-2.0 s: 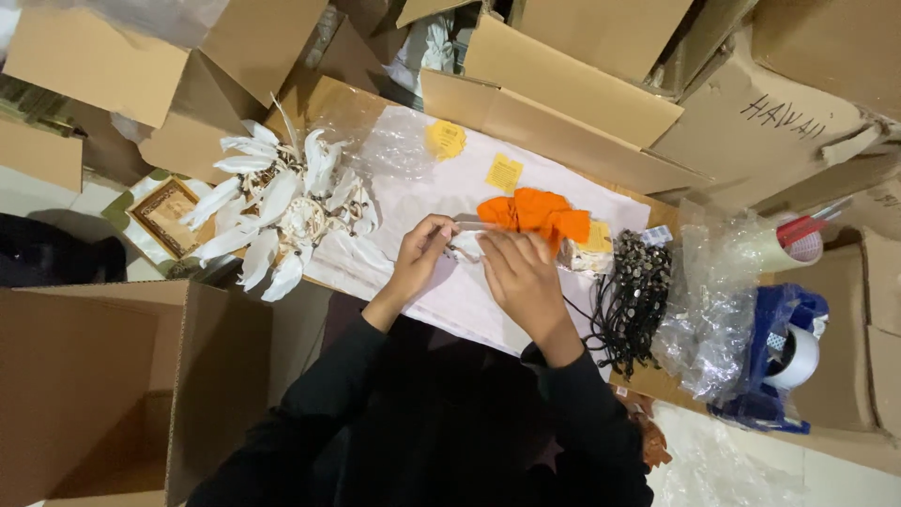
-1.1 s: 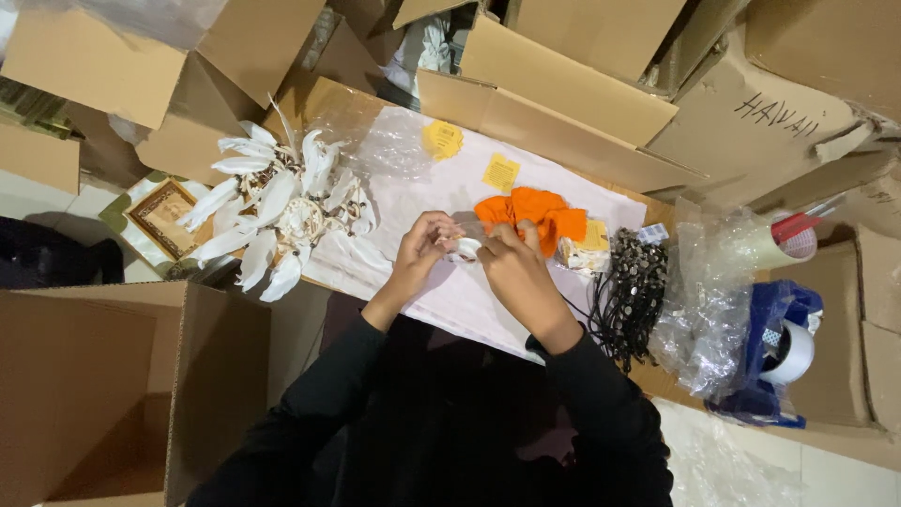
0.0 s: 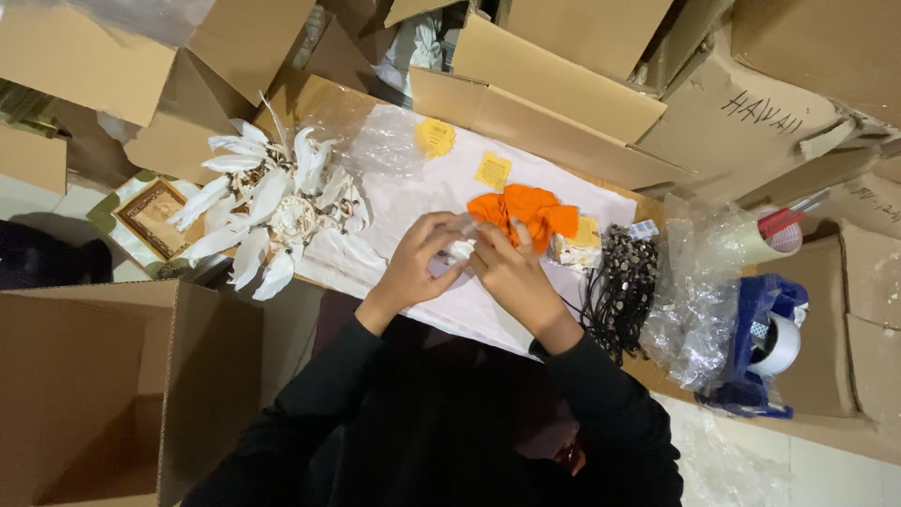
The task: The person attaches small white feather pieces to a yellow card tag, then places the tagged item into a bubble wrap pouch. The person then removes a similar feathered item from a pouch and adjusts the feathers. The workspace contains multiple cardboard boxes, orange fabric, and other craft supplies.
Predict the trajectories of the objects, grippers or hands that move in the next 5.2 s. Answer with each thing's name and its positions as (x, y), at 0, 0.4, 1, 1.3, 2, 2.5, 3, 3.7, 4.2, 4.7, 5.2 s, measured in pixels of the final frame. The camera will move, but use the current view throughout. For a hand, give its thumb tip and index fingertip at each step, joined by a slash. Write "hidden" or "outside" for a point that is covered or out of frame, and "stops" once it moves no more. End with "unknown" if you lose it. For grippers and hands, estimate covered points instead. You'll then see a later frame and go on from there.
white feather ornament with yellow tag in clear pouch: (460, 249) (474, 250) (474, 257) (472, 265) (499, 262) (498, 249) (510, 276) (506, 289) (502, 294) stops
left hand: (470, 261)/(466, 240) (465, 251)/(469, 247) (467, 261)/(473, 261) (467, 277)/(475, 260) (480, 259)/(487, 258) (479, 262)/(482, 263) (511, 295)/(516, 299) (499, 313)/(516, 257) (495, 310)/(511, 260) (492, 310)/(507, 257) (487, 314)/(505, 263)
right hand: (477, 259)/(479, 261) (487, 262)/(492, 251) (479, 267)/(479, 255) (490, 267)/(482, 267) (514, 254)/(510, 254) (521, 268)/(528, 256) (513, 287)/(519, 285) (516, 302)/(519, 294) (510, 294)/(511, 293) (506, 298)/(510, 291) (509, 302)/(514, 300)

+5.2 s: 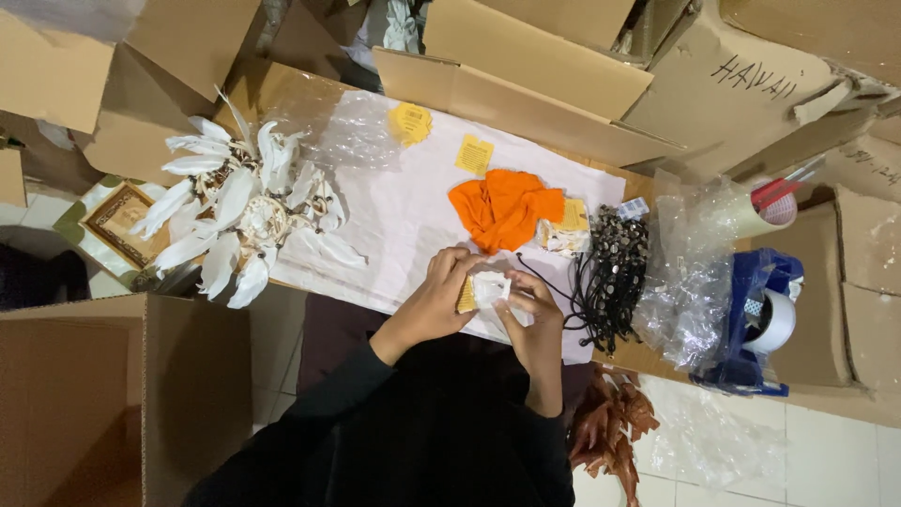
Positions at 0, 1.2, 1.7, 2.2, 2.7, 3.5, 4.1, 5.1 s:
white feather ornament with yellow tag in clear pouch: (484, 290) (457, 296) (454, 289) (456, 288) (452, 288) (451, 294) (457, 251) (449, 170)
left hand: (473, 312)/(488, 259) (450, 315)/(481, 279) (447, 318)/(477, 271) (449, 315)/(482, 268) (450, 318)/(480, 267) (440, 316)/(470, 279) (459, 288)/(469, 238) (452, 193)/(447, 161)
right hand: (494, 301)/(499, 298) (480, 287)/(458, 286) (466, 288)/(448, 279) (469, 273)/(474, 271) (469, 289)/(478, 292) (472, 303)/(469, 302) (496, 246)/(487, 251) (483, 167)/(470, 152)

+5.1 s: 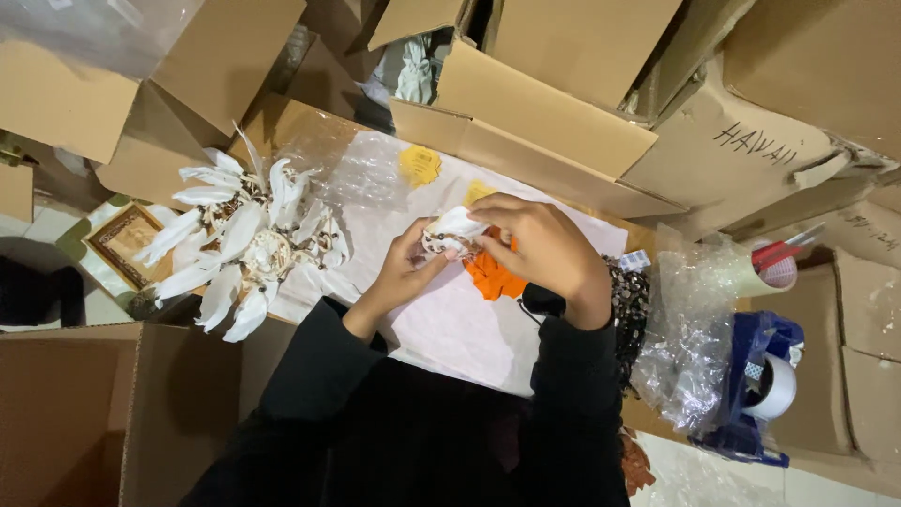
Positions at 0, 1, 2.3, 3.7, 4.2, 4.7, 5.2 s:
right hand: (486, 237)/(473, 221) (485, 255)/(468, 237) (471, 258)/(461, 240) (469, 264)/(453, 243) (479, 248)/(470, 231) (482, 244)/(471, 225) (483, 244)/(474, 217)

